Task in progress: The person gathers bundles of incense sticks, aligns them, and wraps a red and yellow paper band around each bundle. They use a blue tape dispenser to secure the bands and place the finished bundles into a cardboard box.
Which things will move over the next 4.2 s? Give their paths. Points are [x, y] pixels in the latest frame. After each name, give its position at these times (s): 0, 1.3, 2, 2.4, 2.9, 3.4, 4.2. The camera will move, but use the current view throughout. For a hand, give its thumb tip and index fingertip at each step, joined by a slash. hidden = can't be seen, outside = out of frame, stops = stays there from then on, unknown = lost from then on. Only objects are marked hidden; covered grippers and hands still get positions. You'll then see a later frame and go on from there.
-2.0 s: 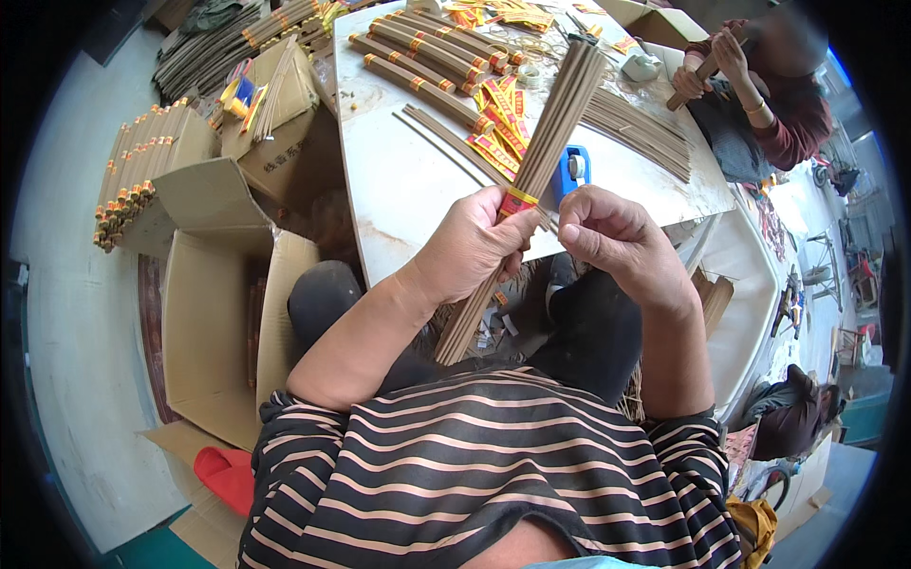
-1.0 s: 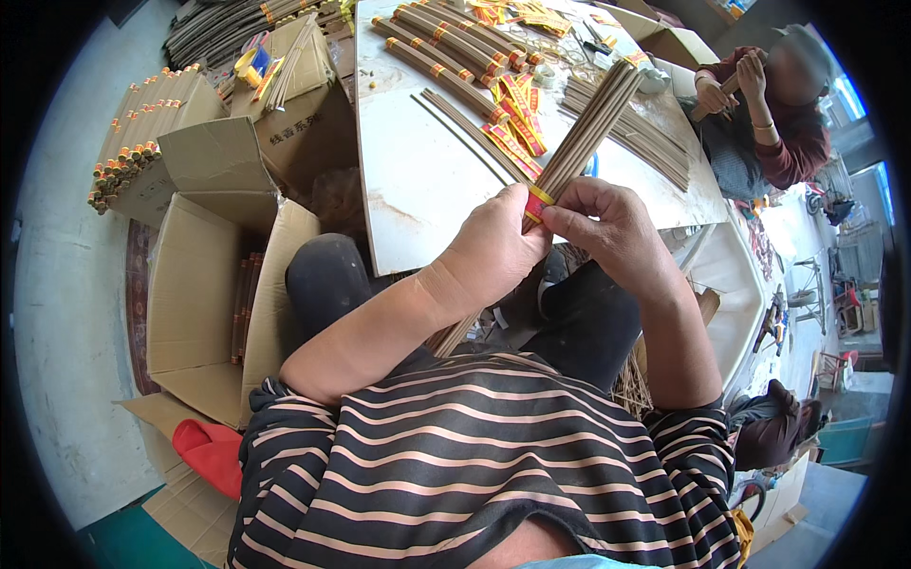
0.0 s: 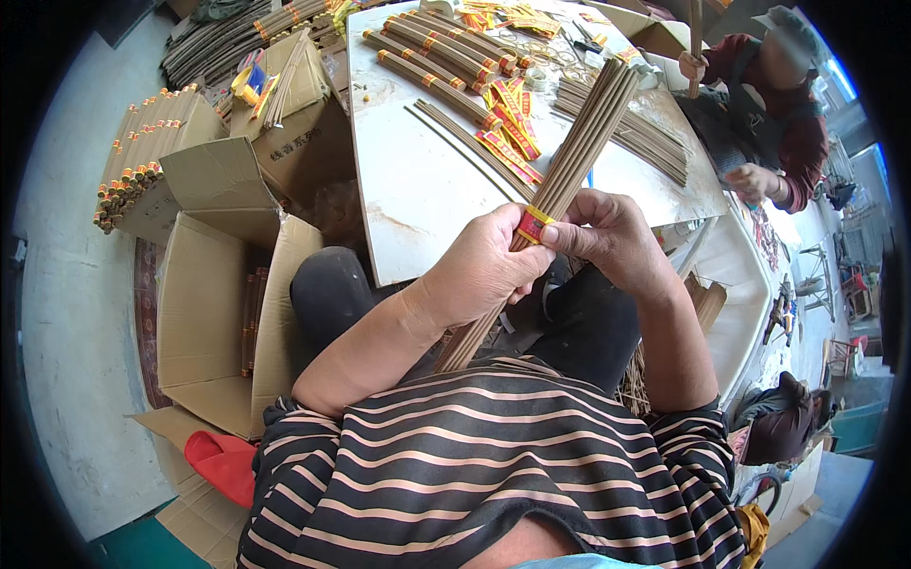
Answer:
banded bundle of brown incense sticks: [534, 223] [540, 223] [456, 118] [449, 136] [444, 168] [464, 118] [421, 129]
left hand: [553, 250]/[553, 236] [509, 199]/[570, 228] [517, 103]/[488, 99] [491, 68]/[472, 64] [478, 30]/[451, 73] [539, 85]/[500, 87] [451, 17]/[413, 47]
right hand: [541, 236]/[545, 227] [546, 239]/[527, 213] [441, 216]/[447, 184] [416, 182]/[439, 169] [420, 243]/[429, 225] [419, 173]/[420, 147] [410, 177]/[424, 115]

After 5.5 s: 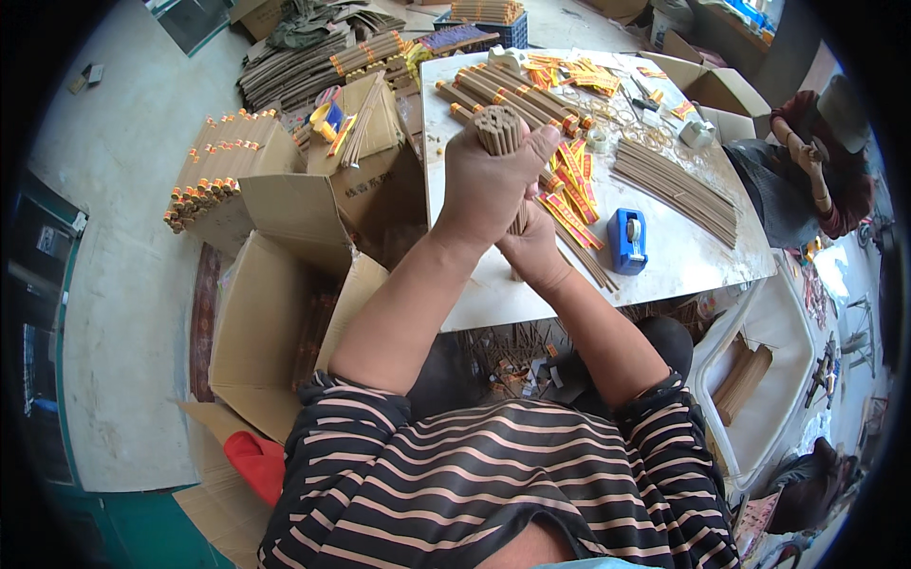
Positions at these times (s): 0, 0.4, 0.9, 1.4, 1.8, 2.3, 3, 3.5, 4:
banded bundle of brown incense sticks: [508, 192] [506, 241] [516, 248] [509, 231] [502, 200] [508, 186] [516, 258] [521, 261] [516, 201]
left hand: [553, 136]/[529, 145] [525, 144]/[504, 159] [572, 167]/[525, 181] [554, 169]/[524, 179] [553, 153]/[530, 171] [551, 148]/[528, 166] [526, 154]/[512, 175] [572, 184]/[532, 195] [577, 159]/[544, 175]
right hand: [480, 226]/[485, 214] [470, 264]/[484, 255] [481, 263]/[489, 237] [472, 252]/[477, 239] [479, 238]/[487, 208] [478, 223]/[486, 199] [481, 273]/[492, 262] [477, 277]/[481, 260] [484, 229]/[491, 207]

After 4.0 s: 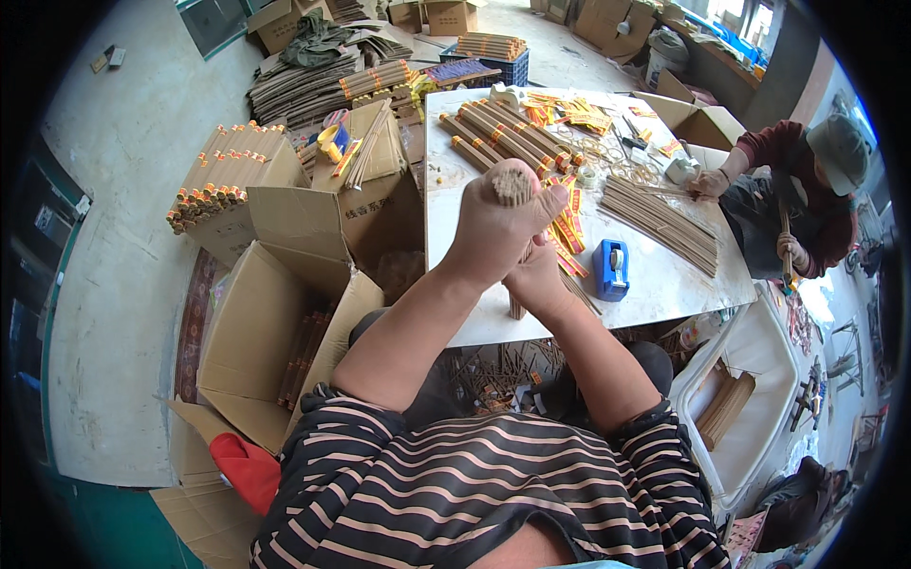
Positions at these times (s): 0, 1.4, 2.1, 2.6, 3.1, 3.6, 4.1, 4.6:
banded bundle of brown incense sticks: [512, 228] [519, 272] [469, 424] [483, 420] [491, 404] [471, 390] [464, 378] [462, 393]
red and yellow paper band: hidden hidden hidden hidden hidden hidden [562, 224] [543, 322]
left hand: [566, 192]/[538, 205] [574, 266]/[540, 256] [556, 395]/[547, 386] [555, 375]/[551, 385] [530, 340]/[542, 381] [522, 348]/[522, 370] [506, 333]/[511, 356] [510, 343]/[519, 363]
right hand: [481, 254]/[488, 234] [601, 265]/[600, 213] [580, 314]/[557, 322] [551, 342]/[542, 352] [542, 346]/[535, 353] [544, 273]/[536, 289] [555, 238]/[561, 233] [549, 313]/[552, 323]

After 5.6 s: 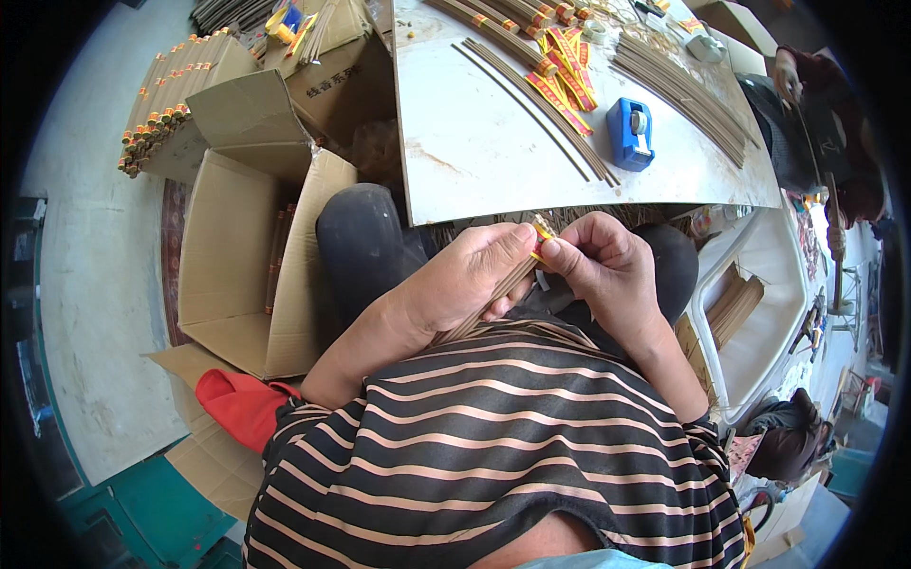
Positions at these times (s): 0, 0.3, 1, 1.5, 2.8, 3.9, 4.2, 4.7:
banded bundle of brown incense sticks: [470, 316] [470, 313] [503, 297] [528, 271] [529, 330] [523, 336] [520, 320] [507, 296]
red and yellow paper band: [542, 242] [543, 243] [548, 238] [553, 227] [572, 272] [591, 320] [586, 293] [553, 237]
left hand: [527, 223]/[543, 265] [525, 221]/[545, 260] [534, 225]/[550, 261] [552, 240]/[530, 211] [581, 284]/[586, 311] [582, 275]/[589, 318] [569, 264]/[576, 292] [546, 240]/[554, 249]
right hand: [546, 247]/[554, 250] [550, 246]/[558, 253] [550, 234]/[578, 223] [562, 249]/[550, 242] [582, 298]/[575, 278] [597, 313]/[594, 309] [662, 251]/[607, 241] [555, 256]/[565, 263]

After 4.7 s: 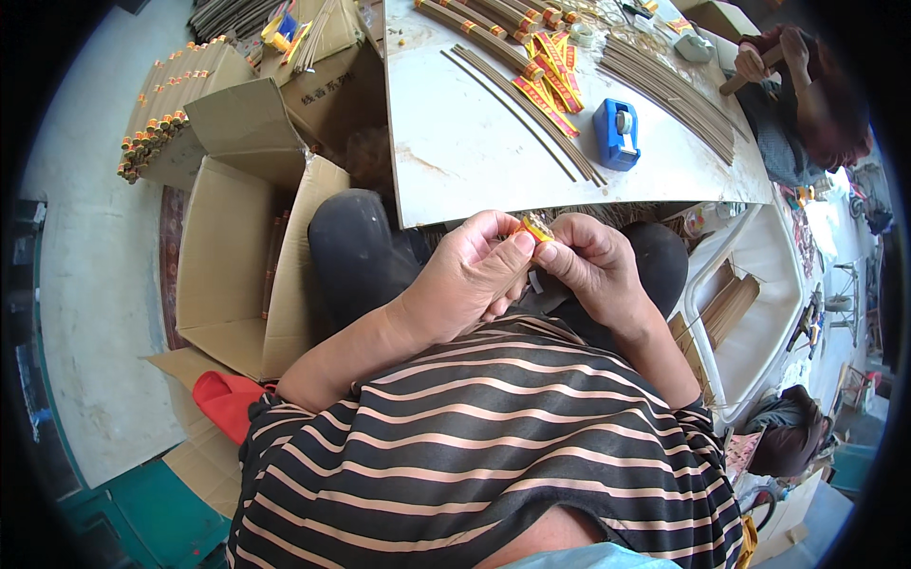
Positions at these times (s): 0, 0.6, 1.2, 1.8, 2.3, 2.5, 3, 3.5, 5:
banded bundle of brown incense sticks: [491, 292] [480, 306] [484, 313] [489, 313] [468, 281] [486, 226] [535, 180] [553, 174] [528, 162]
red and yellow paper band: [535, 233] [535, 241] [545, 250] [552, 248] [541, 205] [569, 138] [607, 91] [621, 93] [607, 67]
left hand: [527, 235]/[537, 245] [518, 227]/[540, 243] [533, 234]/[555, 259] [540, 248]/[553, 269] [543, 200]/[544, 223] [568, 132]/[568, 159] [614, 93]/[611, 108] [632, 99]/[623, 109] [622, 78]/[611, 94]
right hand: [536, 251]/[548, 259] [533, 263]/[555, 257] [539, 274]/[547, 233] [542, 279]/[556, 240] [625, 160]/[613, 154] [639, 143]/[637, 149] [619, 144]/[621, 151] [637, 161]/[634, 164] [681, 166]/[677, 177]

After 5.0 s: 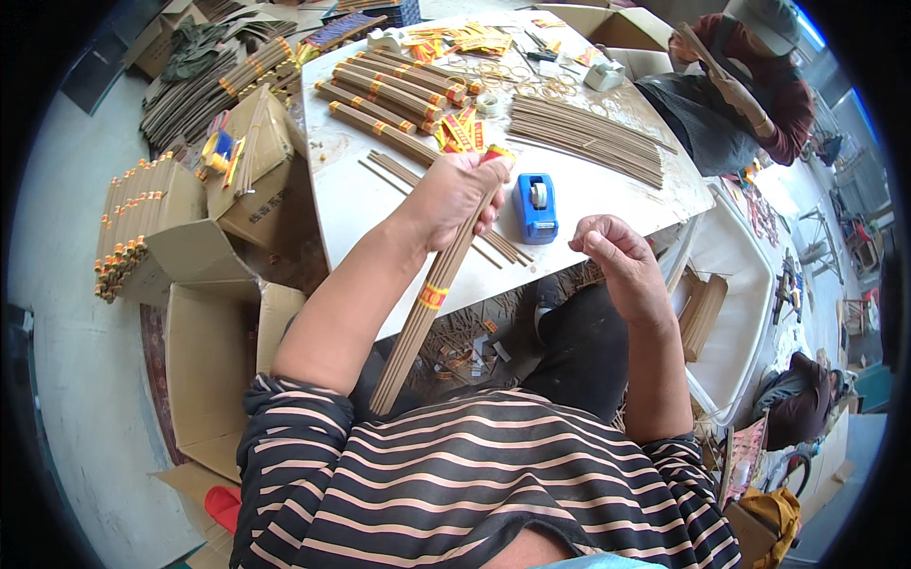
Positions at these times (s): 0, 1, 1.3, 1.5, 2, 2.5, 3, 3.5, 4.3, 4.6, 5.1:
banded bundle of brown incense sticks: [440, 279] [416, 403] [418, 400] [418, 399] [420, 401] [421, 405] [424, 406] [435, 399] [458, 379] [456, 379] [449, 378]
red and yellow paper band: [497, 158] [480, 294] [482, 290] [482, 290] [484, 289] [483, 295] [490, 301] [493, 304] [504, 313] [499, 315] [496, 297]
left hand: [512, 166]/[506, 185] [496, 321]/[496, 318] [497, 319]/[496, 312] [498, 317]/[495, 311] [499, 316]/[494, 309] [499, 324]/[493, 316] [484, 300]/[498, 327] [482, 298]/[502, 324] [486, 287]/[518, 255] [483, 285]/[523, 258] [483, 287]/[495, 253]
right hand: [587, 238]/[587, 248] [502, 316]/[506, 319] [498, 312]/[502, 312] [498, 310]/[502, 310] [493, 306]/[505, 307] [490, 309]/[510, 310] [492, 321]/[512, 312] [496, 326]/[516, 312] [513, 325]/[502, 296] [513, 317]/[501, 298] [482, 317]/[474, 298]

